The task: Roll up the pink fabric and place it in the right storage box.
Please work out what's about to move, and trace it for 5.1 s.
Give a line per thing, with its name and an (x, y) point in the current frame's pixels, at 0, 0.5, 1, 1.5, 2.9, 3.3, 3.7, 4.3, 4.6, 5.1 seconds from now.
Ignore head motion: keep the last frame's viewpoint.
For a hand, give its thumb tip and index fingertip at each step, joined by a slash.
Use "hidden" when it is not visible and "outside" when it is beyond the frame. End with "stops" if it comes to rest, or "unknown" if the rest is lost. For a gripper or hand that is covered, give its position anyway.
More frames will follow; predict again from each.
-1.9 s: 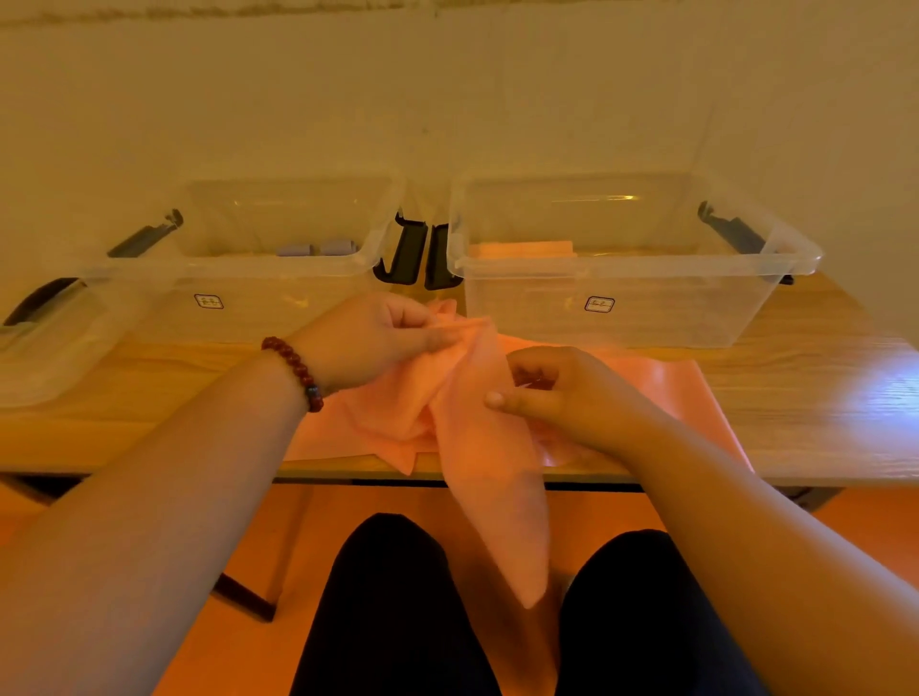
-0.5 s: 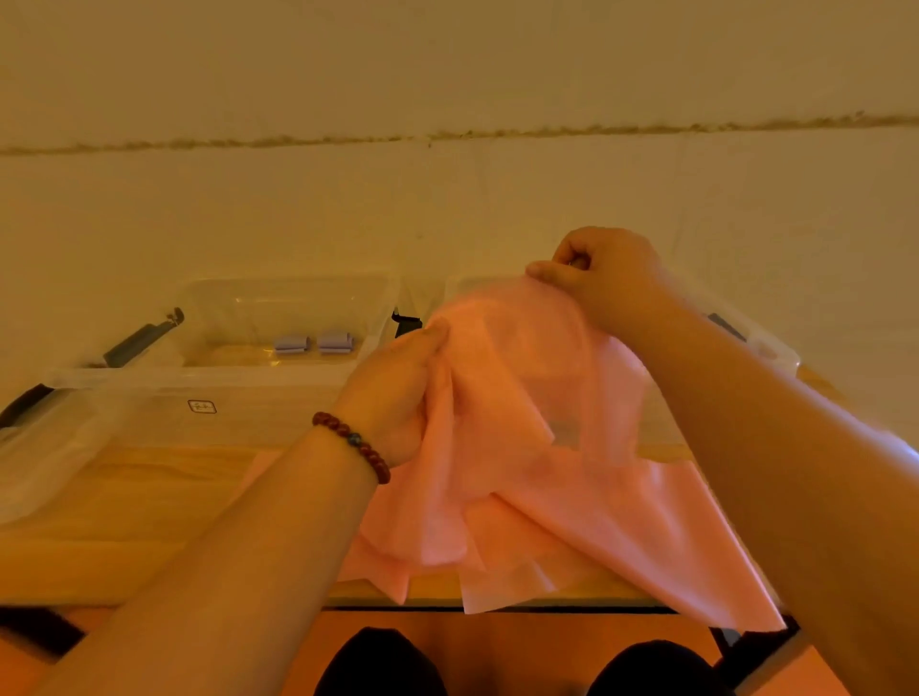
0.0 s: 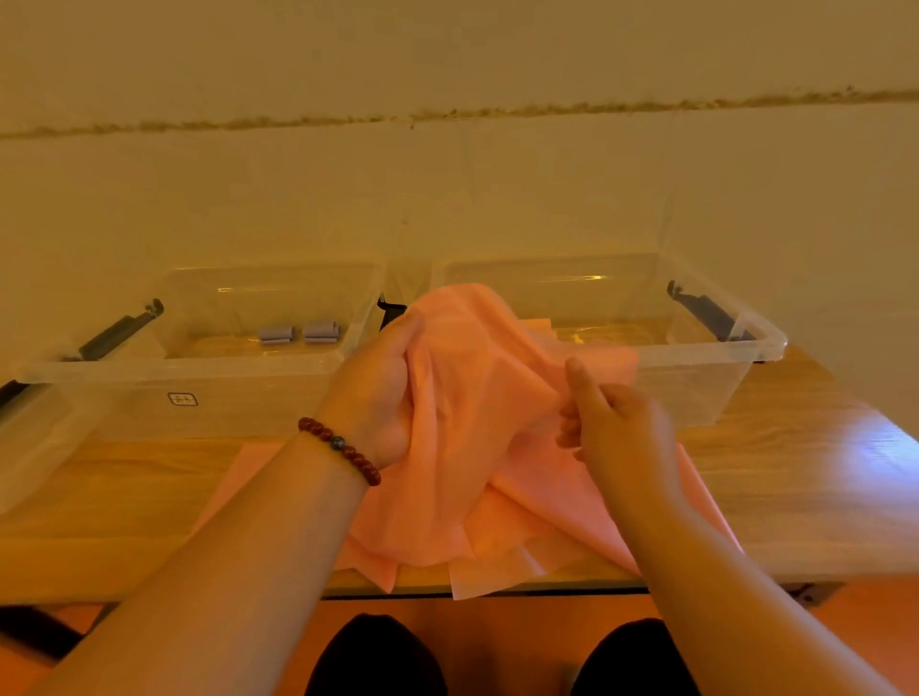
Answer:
pink fabric strip: (471, 402) (470, 410) (461, 406) (470, 420) (496, 443) (502, 406) (505, 443) (512, 396) (513, 422) (539, 428)
left hand: (425, 313)/(461, 327) (415, 315)/(451, 329) (398, 318)/(424, 324) (434, 325)/(476, 341) (453, 390)/(458, 390) (460, 322)/(446, 317) (459, 373)/(447, 377) (468, 331)/(458, 312) (458, 351)/(435, 378) (501, 409)/(509, 387)
right hand: (572, 359)/(563, 420) (571, 363)/(572, 365) (537, 290)/(529, 286) (543, 353)/(539, 394) (542, 381)/(541, 405) (563, 316)/(578, 295) (591, 336)/(616, 351) (560, 321)/(581, 291) (578, 326)/(625, 336) (585, 330)/(568, 346)

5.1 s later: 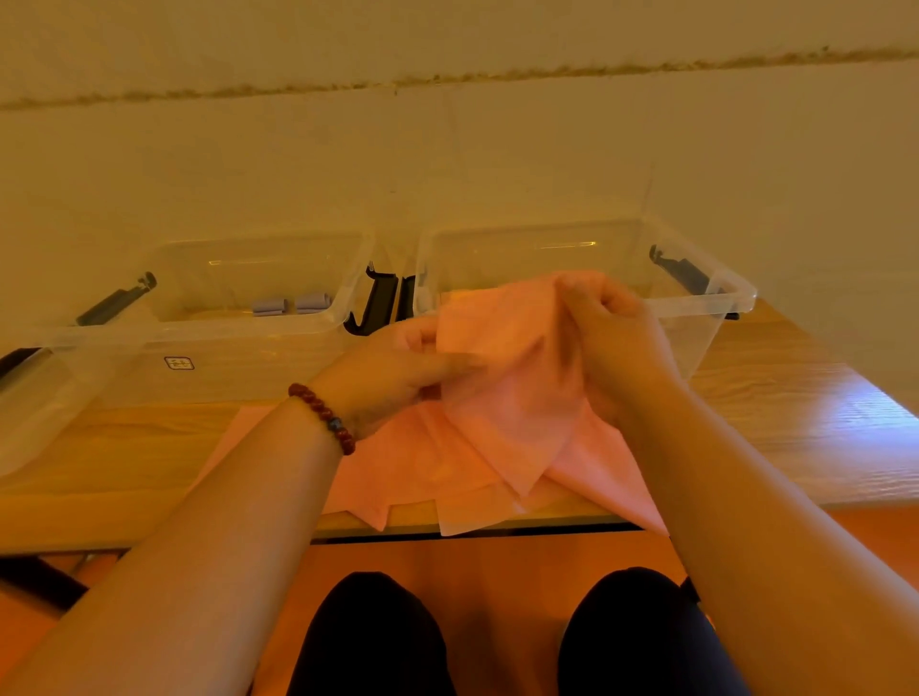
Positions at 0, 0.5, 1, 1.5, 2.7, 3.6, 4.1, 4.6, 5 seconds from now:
pink fabric strip: (517, 373) (526, 352) (527, 366) (525, 383) (501, 348) (509, 389) (511, 401) (521, 379) (525, 371)
left hand: (480, 352)/(489, 336) (479, 311)/(483, 273) (462, 309)/(468, 302) (461, 310)/(455, 306) (462, 271)/(464, 230) (464, 274)/(424, 292) (479, 366)/(474, 366) (471, 308)/(478, 300) (461, 293)/(461, 301)
right hand: (561, 280)/(545, 297) (566, 255)/(551, 245) (561, 279)/(578, 264) (540, 307)/(538, 310) (507, 294)/(492, 325) (572, 285)/(581, 232) (540, 342)/(545, 355) (557, 297)/(547, 302) (552, 284)/(570, 267)

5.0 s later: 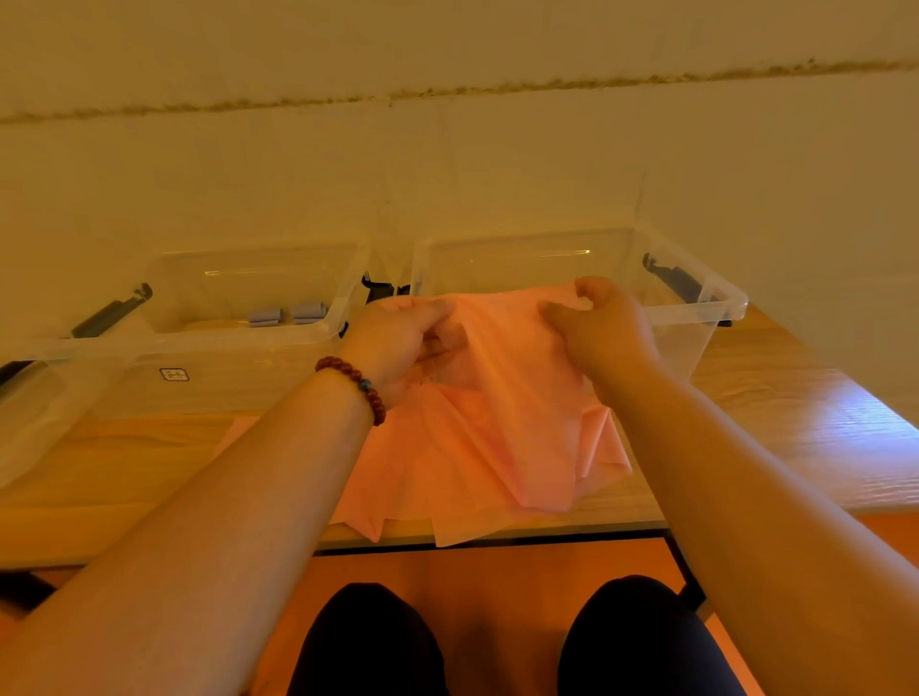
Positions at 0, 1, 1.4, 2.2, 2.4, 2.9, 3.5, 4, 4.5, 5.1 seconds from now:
pink fabric strip: (520, 380) (504, 381) (501, 363) (490, 381) (492, 357) (460, 385) (474, 400) (455, 408) (478, 405) (510, 412)
left hand: (455, 303)/(455, 311) (467, 347)/(468, 314) (461, 335)/(455, 309) (435, 325)/(444, 335) (472, 343)/(470, 353) (451, 308)/(458, 313) (433, 292)/(448, 308) (435, 292)/(433, 307) (474, 368)/(460, 354) (494, 344)/(501, 358)
right hand: (545, 294)/(563, 276) (534, 319)/(526, 320) (526, 311)/(554, 275) (546, 346)/(537, 342) (560, 301)/(538, 294) (518, 358)/(519, 352) (554, 305)/(553, 323) (556, 316)/(589, 313) (555, 283)/(531, 283) (562, 276)/(541, 256)

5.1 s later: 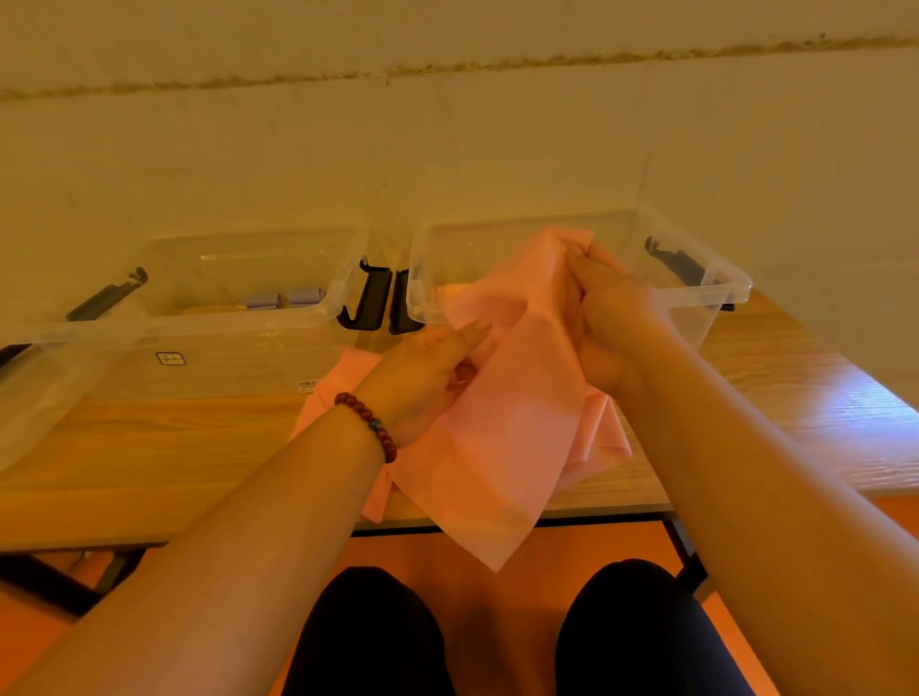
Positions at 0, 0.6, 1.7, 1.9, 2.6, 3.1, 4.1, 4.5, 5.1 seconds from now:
pink fabric strip: (510, 395) (490, 384) (500, 363) (497, 378) (501, 331) (494, 352) (497, 344) (501, 347) (502, 353)
left hand: (494, 326)/(501, 340) (444, 293)/(441, 265) (455, 297)/(417, 290) (450, 325)/(418, 322) (450, 297)/(435, 281) (438, 326)/(406, 320) (448, 343)/(413, 291) (451, 371)/(454, 353) (441, 394)/(453, 400)
right hand: (563, 257)/(542, 236) (547, 268)/(584, 262) (557, 276)/(597, 265) (557, 295)/(613, 264) (554, 257)/(604, 184) (552, 293)/(575, 266) (551, 315)/(584, 271) (555, 350)/(554, 343) (559, 407)/(553, 377)

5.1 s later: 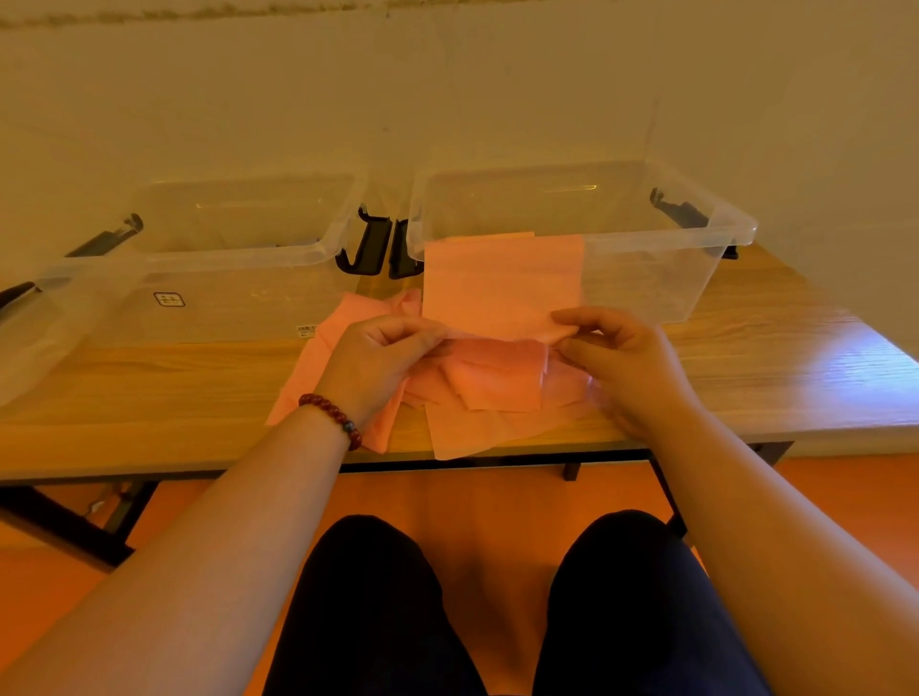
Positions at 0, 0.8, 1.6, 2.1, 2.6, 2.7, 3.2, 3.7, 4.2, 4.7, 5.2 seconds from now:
pink fabric strip: (503, 288) (501, 296) (501, 292) (505, 292) (502, 301) (501, 302) (502, 298) (508, 302) (512, 300) stops
left hand: (440, 329)/(453, 333) (429, 340)/(442, 332) (444, 337)/(455, 333) (442, 334)/(449, 335) (426, 351)/(432, 343) (424, 349)/(427, 342) (436, 354)/(443, 350) (440, 356)/(438, 346) (440, 356)/(448, 352) (441, 359)/(444, 349) (444, 359)/(449, 359)
right hand: (558, 346)/(553, 314) (569, 346)/(558, 339) (565, 330)/(564, 329) (573, 324)/(586, 320) (564, 339)/(562, 337) (563, 339)/(561, 336) (567, 340)/(559, 342) (570, 352)/(577, 344) (580, 346)/(571, 351) (575, 352)/(577, 348) (583, 351)/(578, 359)

